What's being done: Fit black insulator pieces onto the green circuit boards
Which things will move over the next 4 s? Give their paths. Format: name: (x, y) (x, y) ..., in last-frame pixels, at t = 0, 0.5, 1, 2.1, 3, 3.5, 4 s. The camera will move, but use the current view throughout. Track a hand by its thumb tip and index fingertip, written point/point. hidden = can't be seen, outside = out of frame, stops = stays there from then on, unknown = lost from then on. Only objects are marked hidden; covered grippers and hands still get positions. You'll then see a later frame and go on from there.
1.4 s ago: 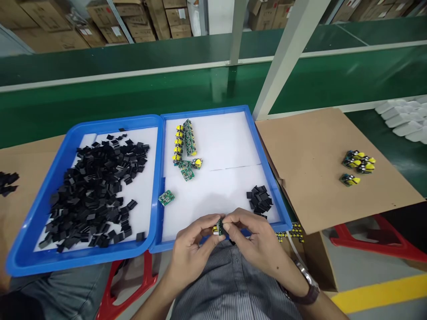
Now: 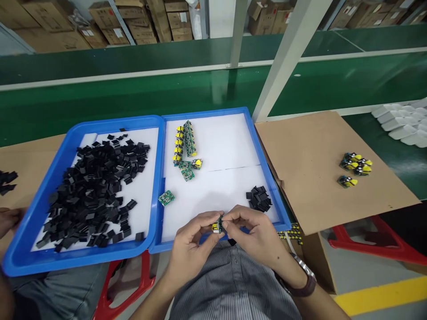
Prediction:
green circuit board with yellow transformer: (218, 226) (219, 228) (220, 231) (224, 234) (224, 234) (225, 234) (219, 232)
black insulator piece: (222, 223) (223, 225) (226, 229) hidden hidden hidden (224, 231)
left hand: (221, 233)/(221, 219) (220, 233)/(223, 220) (222, 238)/(225, 221) (222, 238)/(226, 225) (222, 238)/(229, 224) (222, 237)/(229, 223) (222, 240)/(223, 222)
right hand: (225, 223)/(221, 228) (226, 225)/(221, 231) (227, 224)/(227, 227) (230, 225)/(231, 228) (231, 226)/(234, 230) (232, 227)/(234, 230) (225, 228)/(228, 234)

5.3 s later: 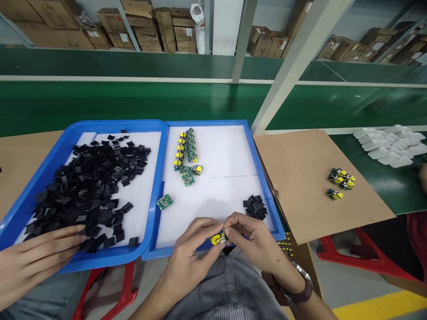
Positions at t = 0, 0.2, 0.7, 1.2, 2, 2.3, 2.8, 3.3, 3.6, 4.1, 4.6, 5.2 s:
green circuit board with yellow transformer: (219, 237) (221, 242) (219, 248) (216, 241) (213, 239) (213, 237) (213, 234) (218, 237) (218, 240) (219, 246) (214, 247) (211, 238)
spare black insulator pieces: (228, 250) (226, 251) (223, 256) (219, 260) (218, 259) (226, 253) (226, 251) hidden hidden hidden (217, 264) (227, 253)
left hand: (218, 244)/(227, 226) (221, 248)/(229, 229) (224, 258)/(227, 233) (216, 249)/(219, 227) (217, 248)/(219, 227) (213, 246)/(216, 227) (212, 239)/(218, 225) (216, 246)/(224, 225) (216, 249)/(224, 227) (216, 253)/(224, 231) (215, 255)/(221, 234) (211, 245)/(214, 228)
right hand: (224, 230)/(224, 235) (226, 231)/(226, 238) (222, 238)/(221, 238) (223, 234)/(225, 244) (219, 237)/(222, 243) (219, 235)/(219, 234) (219, 233)/(220, 233) (225, 232)/(227, 232) (224, 233)/(224, 233) (224, 239)/(225, 237) (222, 245)/(222, 242) (220, 234)/(220, 235)

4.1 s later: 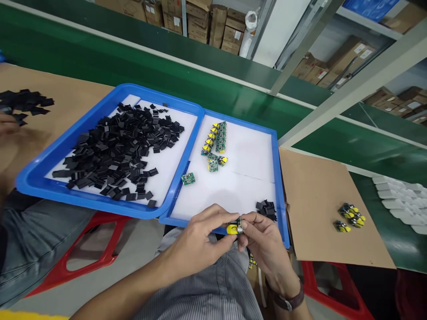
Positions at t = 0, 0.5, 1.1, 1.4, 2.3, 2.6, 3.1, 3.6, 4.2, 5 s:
green circuit board with yellow transformer: (234, 228) (230, 227) (228, 219) (231, 220) (230, 222) (231, 220) (230, 221) (229, 222) (232, 224) (239, 231)
black insulator piece: hidden (235, 226) (234, 217) (237, 218) (235, 222) (235, 219) (234, 221) (233, 221) (236, 223) hidden
spare black insulator pieces: hidden (230, 242) (242, 235) hidden hidden hidden (240, 236) (238, 236) (235, 236) hidden
left hand: (228, 233)/(244, 216) (227, 235)/(240, 218) (223, 226)/(234, 211) (229, 229)/(237, 211) (227, 233)/(235, 216) (227, 230)/(240, 217) (226, 229)/(238, 215) (225, 230)/(236, 217) (227, 232)/(239, 218) (237, 236)/(251, 220)

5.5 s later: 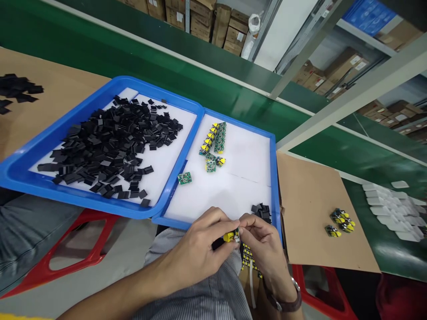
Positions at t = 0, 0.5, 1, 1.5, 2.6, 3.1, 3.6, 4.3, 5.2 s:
green circuit board with yellow transformer: (232, 236) (235, 234) (233, 237) (234, 233) (222, 222) (221, 223) (224, 221) (233, 242) (229, 237)
black insulator piece: hidden hidden hidden hidden (229, 222) (228, 222) (231, 221) (238, 240) (235, 237)
left hand: (233, 243)/(249, 225) (234, 239)/(245, 229) (233, 241)/(247, 229) (233, 237)/(246, 223) (225, 229)/(231, 212) (223, 231)/(231, 214) (223, 229)/(233, 211) (227, 247)/(245, 230) (227, 243)/(243, 229)
right hand: (238, 229)/(237, 231) (243, 230)/(242, 229) (240, 231)/(240, 233) (243, 229)/(242, 228) (230, 244)/(238, 218) (228, 242)/(233, 218) (233, 237)/(238, 217) (239, 239)/(236, 242) (238, 240)/(237, 252)

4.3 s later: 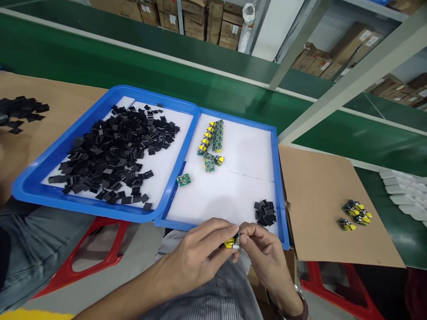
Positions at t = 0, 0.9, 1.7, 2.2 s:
green circuit board with yellow transformer: (233, 242) (229, 237) (226, 240) (222, 225)
black insulator piece: (239, 239) (235, 237) (231, 239) (227, 223)
left hand: (228, 247)/(243, 230) (228, 243)/(243, 229) (219, 241)/(237, 229) (220, 231)/(228, 215)
right hand: (240, 238)/(237, 242) (237, 239)/(239, 251) (234, 242)/(228, 248) (231, 242)/(231, 221)

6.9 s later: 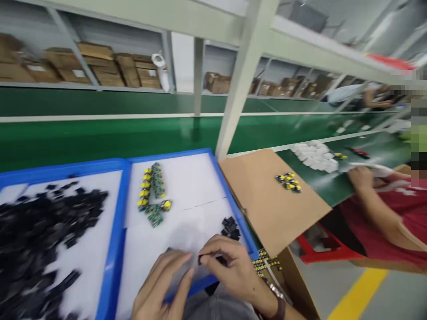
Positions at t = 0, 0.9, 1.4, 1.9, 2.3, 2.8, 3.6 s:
green circuit board with yellow transformer: (171, 252) (189, 278) (191, 277) (192, 280) (192, 280) (188, 284) (187, 282)
black insulator piece: (201, 260) (202, 265) (201, 272) (197, 278) (197, 277) (192, 280) (194, 274)
spare black insulator pieces: (222, 261) (221, 268) (219, 275) (203, 303) stops
left hand: (179, 275)/(184, 260) (192, 292)/(195, 259) (192, 293)/(191, 258) (193, 294)/(193, 264) (193, 290)/(196, 263) (189, 296)/(192, 271) (188, 291)/(189, 267)
right hand: (200, 260)/(195, 259) (209, 267)/(201, 268) (205, 276)/(201, 274) (204, 284)/(196, 287) (202, 282)/(198, 286) (198, 283)/(194, 286) (199, 291)/(196, 269)

